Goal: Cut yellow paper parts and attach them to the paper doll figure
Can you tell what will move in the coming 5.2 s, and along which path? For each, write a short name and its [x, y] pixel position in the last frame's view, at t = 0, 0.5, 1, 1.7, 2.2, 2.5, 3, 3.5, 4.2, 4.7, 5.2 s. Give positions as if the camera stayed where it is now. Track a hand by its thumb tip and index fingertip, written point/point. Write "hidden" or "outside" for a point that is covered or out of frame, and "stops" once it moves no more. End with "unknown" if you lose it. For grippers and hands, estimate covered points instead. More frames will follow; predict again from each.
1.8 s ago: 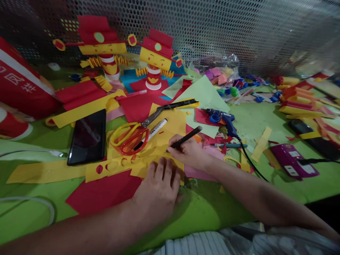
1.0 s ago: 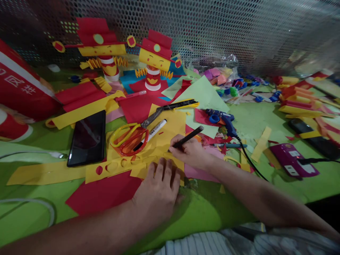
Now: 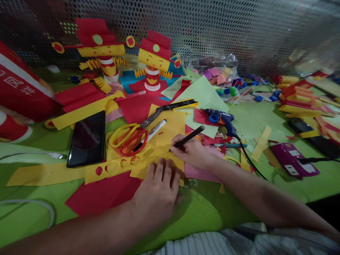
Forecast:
right hand: [172, 149]/[173, 149] [171, 148]/[172, 149] [171, 148]/[172, 148] [173, 148]/[174, 148] [176, 147]/[176, 147] [177, 146]/[176, 147] stops

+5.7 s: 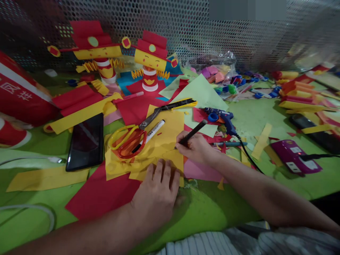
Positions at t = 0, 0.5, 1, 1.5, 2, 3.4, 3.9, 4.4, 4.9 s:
black pen: [191, 135] [191, 135] [194, 131] [192, 119] [178, 134] [191, 133] stops
left hand: [181, 192]/[176, 171] [180, 193]/[177, 172] [179, 192]/[176, 172] [181, 192]/[176, 170] [180, 190]/[174, 170] [188, 184]/[178, 159] stops
right hand: [178, 145]/[179, 147] [178, 145]/[180, 147] [183, 147]/[185, 148] [184, 127]/[186, 125] [179, 136]/[177, 135] [176, 137]/[177, 145] stops

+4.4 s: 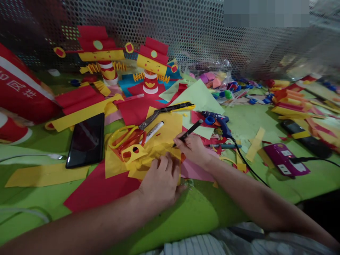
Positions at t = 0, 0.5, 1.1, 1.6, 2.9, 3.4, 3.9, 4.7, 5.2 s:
black pen: [188, 133] [187, 133] [215, 117] [181, 124] [192, 138] stops
yellow paper strip with cut-out holes: [144, 156] [144, 156] [144, 156] [144, 156] [174, 138] [160, 139] [184, 127] [188, 146] [182, 154]
scissors with red and yellow handles: [140, 129] [140, 129] [140, 129] [140, 129] [134, 129] [88, 105] [62, 103] [150, 137] [146, 140]
left hand: [185, 184]/[175, 160] [184, 184]/[174, 161] [186, 183]/[176, 160] [158, 156]/[153, 146] [123, 142]/[124, 123] [98, 113]/[93, 104] [104, 121]/[82, 103] [167, 151]/[154, 130] [169, 153]/[158, 136]
right hand: [174, 138]/[175, 146] [174, 139]/[175, 146] [196, 117]/[191, 121] [186, 127]/[186, 123] [200, 122]/[202, 117] [205, 127]/[211, 125] [210, 122]/[215, 122] [196, 139]/[202, 139] [199, 148]/[197, 142]

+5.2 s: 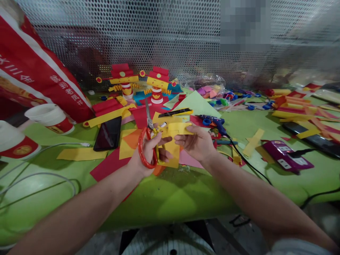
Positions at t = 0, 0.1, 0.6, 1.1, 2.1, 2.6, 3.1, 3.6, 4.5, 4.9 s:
yellow paper strip with cut-out holes: [171, 130] [172, 133] [161, 126] [161, 121] [166, 130] [180, 125] [187, 123] [201, 115] [192, 121] [190, 120]
scissors with red and yellow handles: [150, 127] [148, 127] [127, 118] [126, 118] [148, 127] [155, 130] [170, 137] [170, 140] [168, 138] [168, 138]
left hand: [164, 133]/[159, 126] [164, 133]/[162, 129] [153, 128]/[142, 113] [150, 126]/[138, 111] [166, 138]/[155, 119] [167, 138]/[162, 125] [166, 152]/[171, 133] [159, 155]/[162, 137] [160, 152]/[162, 132] [160, 150]/[164, 131]
right hand: [185, 129]/[186, 128] [183, 133]/[181, 130] [182, 130]/[186, 129] [188, 123]/[190, 124] [167, 138]/[167, 143] [176, 128]/[177, 129] [181, 123]/[182, 126] [193, 115]/[195, 117] [183, 123]/[185, 124] [182, 125]/[183, 125]

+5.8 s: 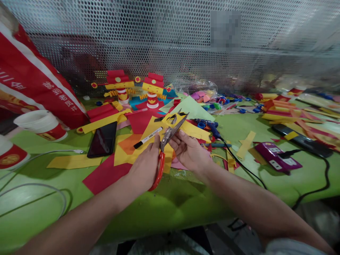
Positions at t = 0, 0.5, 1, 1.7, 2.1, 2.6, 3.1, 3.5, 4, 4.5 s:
yellow paper strip with cut-out holes: [183, 125] [184, 126] [185, 126] [187, 125] [190, 125] [190, 124] [190, 122] [191, 121] [193, 121] [194, 120]
scissors with red and yellow handles: [163, 143] [163, 143] [163, 142] [161, 141] [160, 140] [159, 139] stops
right hand: [175, 131]/[177, 130] [178, 130]/[179, 130] [179, 130]/[180, 130] [177, 132]/[181, 127] [179, 130]/[180, 129] stops

